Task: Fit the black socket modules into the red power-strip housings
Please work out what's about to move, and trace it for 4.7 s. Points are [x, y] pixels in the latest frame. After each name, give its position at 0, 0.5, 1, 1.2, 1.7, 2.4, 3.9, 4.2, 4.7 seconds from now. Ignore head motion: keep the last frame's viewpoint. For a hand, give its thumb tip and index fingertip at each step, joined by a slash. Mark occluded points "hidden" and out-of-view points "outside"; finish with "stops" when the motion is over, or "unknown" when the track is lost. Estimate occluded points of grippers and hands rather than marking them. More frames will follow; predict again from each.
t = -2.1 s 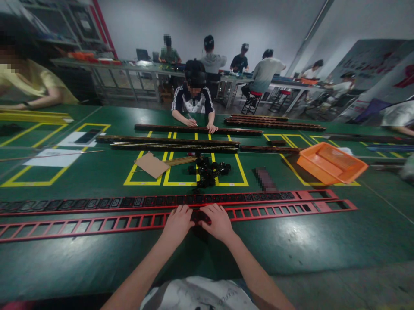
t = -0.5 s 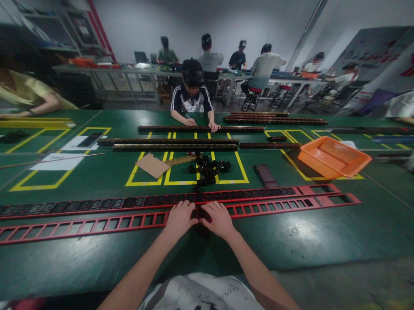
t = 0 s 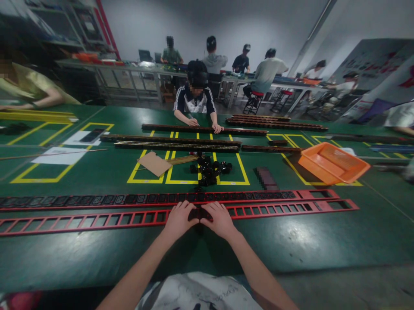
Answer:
black socket module: hidden hidden hidden hidden hidden hidden [181, 177] [173, 192] [177, 206]
left hand: [196, 220]/[195, 211] [188, 220]/[189, 210] [189, 220]/[189, 209] [189, 220]/[189, 210] [188, 220]/[188, 210] [186, 212]/[188, 209] [185, 179]/[185, 171] [179, 192]/[176, 185] [183, 206]/[181, 202]
right hand: [202, 220]/[201, 208] [215, 217]/[211, 207] [211, 219]/[208, 207] [205, 218]/[203, 207] [194, 219]/[192, 208] [191, 220]/[192, 207] [193, 227]/[191, 207] [193, 224]/[191, 207] [193, 223]/[191, 208]

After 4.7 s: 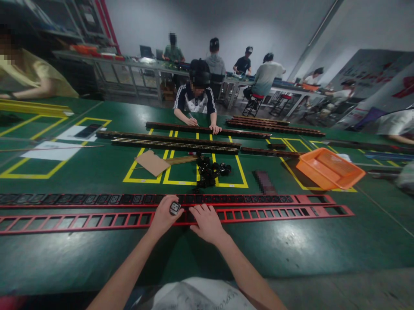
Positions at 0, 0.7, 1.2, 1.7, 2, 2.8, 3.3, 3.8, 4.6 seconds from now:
black socket module: [175, 208] [179, 204] [181, 210] [181, 214] stops
left hand: [181, 208]/[179, 203] [178, 209]/[182, 197] [185, 212]/[185, 199] [186, 218]/[188, 205] [185, 220]/[188, 209] [184, 221]/[188, 211] [184, 222]/[187, 211] stops

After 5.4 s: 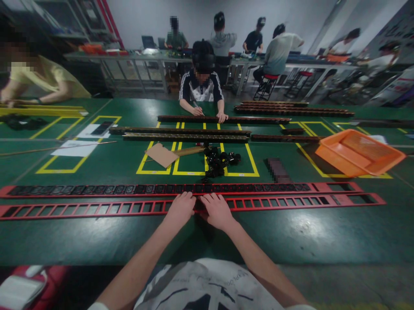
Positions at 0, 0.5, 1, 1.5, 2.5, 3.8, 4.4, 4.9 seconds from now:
left hand: [192, 211]/[193, 204] [194, 201]/[196, 202] [193, 202]/[196, 203] [189, 209]/[192, 200] [197, 212]/[198, 202] [204, 210]/[205, 200] [202, 212]/[205, 198] [200, 195]/[205, 188]
right hand: [202, 214]/[199, 198] [202, 213]/[199, 197] [201, 212]/[199, 198] [199, 210]/[197, 200] [209, 210]/[206, 201] [232, 208]/[228, 198] [210, 209]/[206, 201] [203, 210]/[202, 201]

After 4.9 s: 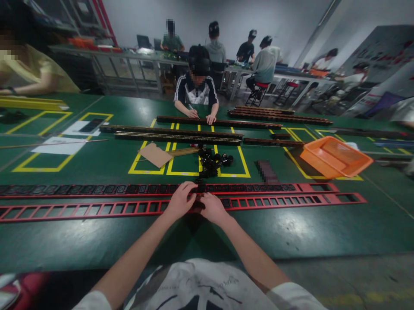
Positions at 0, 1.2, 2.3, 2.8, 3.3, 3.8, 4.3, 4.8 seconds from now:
black socket module: hidden [200, 162] [180, 193] [180, 201] [181, 200] [184, 205] stops
left hand: [193, 194]/[199, 187] [201, 165]/[203, 161] [182, 198]/[186, 186] [186, 202]/[185, 196] [182, 203]/[187, 188] [187, 209]/[189, 199] stops

